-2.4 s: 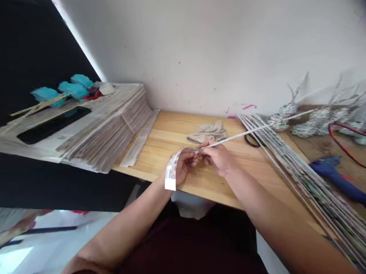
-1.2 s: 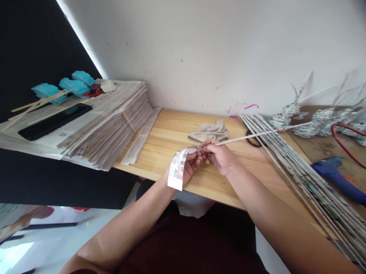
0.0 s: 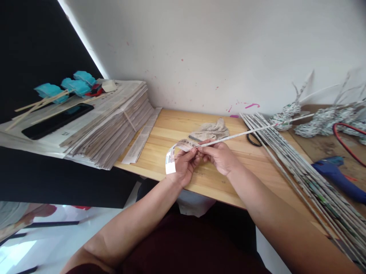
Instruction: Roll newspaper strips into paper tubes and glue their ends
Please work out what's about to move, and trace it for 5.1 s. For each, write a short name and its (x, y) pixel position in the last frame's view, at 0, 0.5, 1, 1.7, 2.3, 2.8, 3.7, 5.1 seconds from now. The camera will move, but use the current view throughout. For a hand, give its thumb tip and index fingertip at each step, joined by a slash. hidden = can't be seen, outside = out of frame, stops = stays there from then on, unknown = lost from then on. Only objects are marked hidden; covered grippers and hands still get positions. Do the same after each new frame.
rolled newspaper tube: (245, 133) (247, 135) (251, 136) (247, 134) (249, 136) (248, 134) (247, 132) (259, 145)
left hand: (197, 148)/(196, 147) (194, 148)/(194, 149) (198, 148)/(199, 148) (197, 146)/(198, 147) (200, 145)/(199, 145) (193, 145)/(194, 144) (196, 145)/(195, 144) (189, 141)/(186, 141)
right hand: (197, 148)/(199, 146) (199, 148)/(201, 147) (198, 148)/(201, 147) (197, 148)/(198, 146) (198, 146)/(198, 146) (197, 146)/(198, 143) (197, 145)/(199, 143) (188, 163)/(182, 162)

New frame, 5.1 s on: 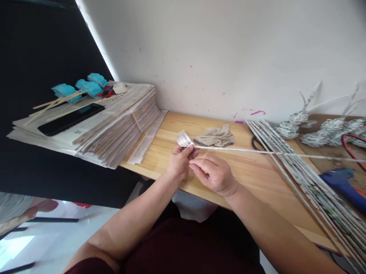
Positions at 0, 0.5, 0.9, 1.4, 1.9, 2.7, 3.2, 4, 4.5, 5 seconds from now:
rolled newspaper tube: (266, 152) (263, 163) (266, 173) (268, 201) (267, 226) (260, 236) (257, 225) (256, 232) (261, 248) (288, 258)
left hand: (195, 145)/(191, 144) (197, 149)/(192, 146) (190, 156)/(188, 153) (185, 170)/(184, 166) (183, 178)/(183, 173) (184, 180)/(183, 178) (180, 176)/(181, 174) (181, 175)/(180, 174) (184, 178)/(184, 176) (186, 179)/(185, 174)
right hand: (194, 167)/(188, 165) (204, 154)/(197, 151) (197, 162)/(193, 158) (193, 177)/(188, 173) (193, 184)/(188, 182) (192, 185)/(192, 187) (190, 185)/(187, 184) (189, 188)/(189, 188) (190, 188)/(189, 184) (193, 188)/(191, 190)

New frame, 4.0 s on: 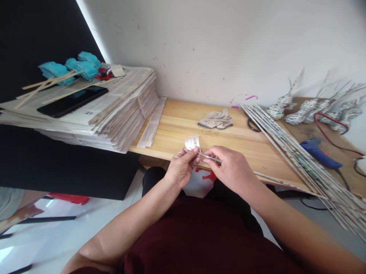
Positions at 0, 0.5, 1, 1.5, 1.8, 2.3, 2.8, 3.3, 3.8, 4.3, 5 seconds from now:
rolled newspaper tube: (266, 177) (270, 187) (289, 187) (288, 196) (292, 201) (282, 196) (268, 181) (268, 182) (268, 184) (268, 189) (216, 166)
left hand: (199, 148)/(197, 148) (202, 151)/(199, 150) (202, 152)/(200, 149) (201, 153)/(201, 151) (200, 151)/(201, 152) (205, 152)/(205, 153) (204, 151)/(204, 151) (205, 152)/(205, 150) (207, 155)/(205, 155) (206, 154)/(204, 154) (205, 151)/(203, 152)
right hand: (205, 159)/(206, 158) (207, 159)/(205, 156) (209, 158)/(207, 160) (210, 159)/(211, 166) (209, 159)/(210, 165) (211, 161)/(209, 162) (213, 161)/(210, 161) (211, 161)/(210, 162) (212, 160)/(212, 162) (211, 161)/(212, 163) (210, 166)/(211, 166)

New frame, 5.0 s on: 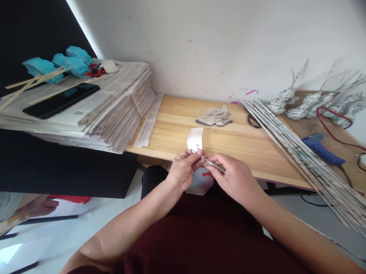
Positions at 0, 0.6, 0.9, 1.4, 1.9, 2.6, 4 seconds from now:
rolled newspaper tube: (214, 165) (214, 168) (208, 164) (209, 165) (207, 166) (209, 165) (238, 204)
right hand: (208, 166)/(210, 165) (208, 169)/(211, 170) (211, 166)/(212, 175) (207, 169)/(211, 172) (207, 169)/(210, 175) (208, 169)/(212, 172) (206, 168)/(204, 178)

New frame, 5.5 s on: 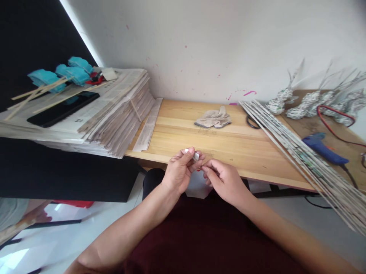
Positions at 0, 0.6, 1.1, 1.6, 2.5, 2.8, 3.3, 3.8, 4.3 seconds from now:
rolled newspaper tube: (200, 163) (229, 199) (206, 161) (234, 192) (248, 177) (250, 170) (256, 161) (247, 157) (247, 163)
left hand: (195, 149)/(194, 152) (201, 158)/(196, 149) (205, 154)/(201, 149) (208, 150)/(209, 146) (227, 135)/(229, 129) (235, 127)/(236, 123) (248, 115)/(249, 113) (239, 119)/(237, 118) (236, 122)/(234, 121)
right hand: (203, 168)/(205, 175) (206, 164)/(206, 173) (209, 163)/(210, 174) (213, 160)/(210, 171) (230, 142)/(225, 152) (236, 137)/(228, 146) (241, 113)/(242, 113) (235, 117)/(235, 120) (251, 124)/(248, 126)

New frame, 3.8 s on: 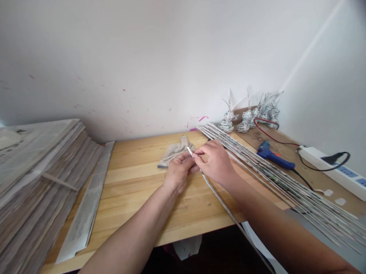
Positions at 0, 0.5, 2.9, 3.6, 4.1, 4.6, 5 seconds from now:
blue hot glue gun: (273, 155) (273, 155) (246, 151) (235, 156) (236, 157) (238, 158) (283, 140)
right hand: (196, 154)/(197, 157) (213, 161)/(211, 161) (240, 162)/(232, 154) (231, 167)/(224, 162) (231, 168)/(232, 170) (234, 170)/(233, 172) (274, 151)/(269, 142)

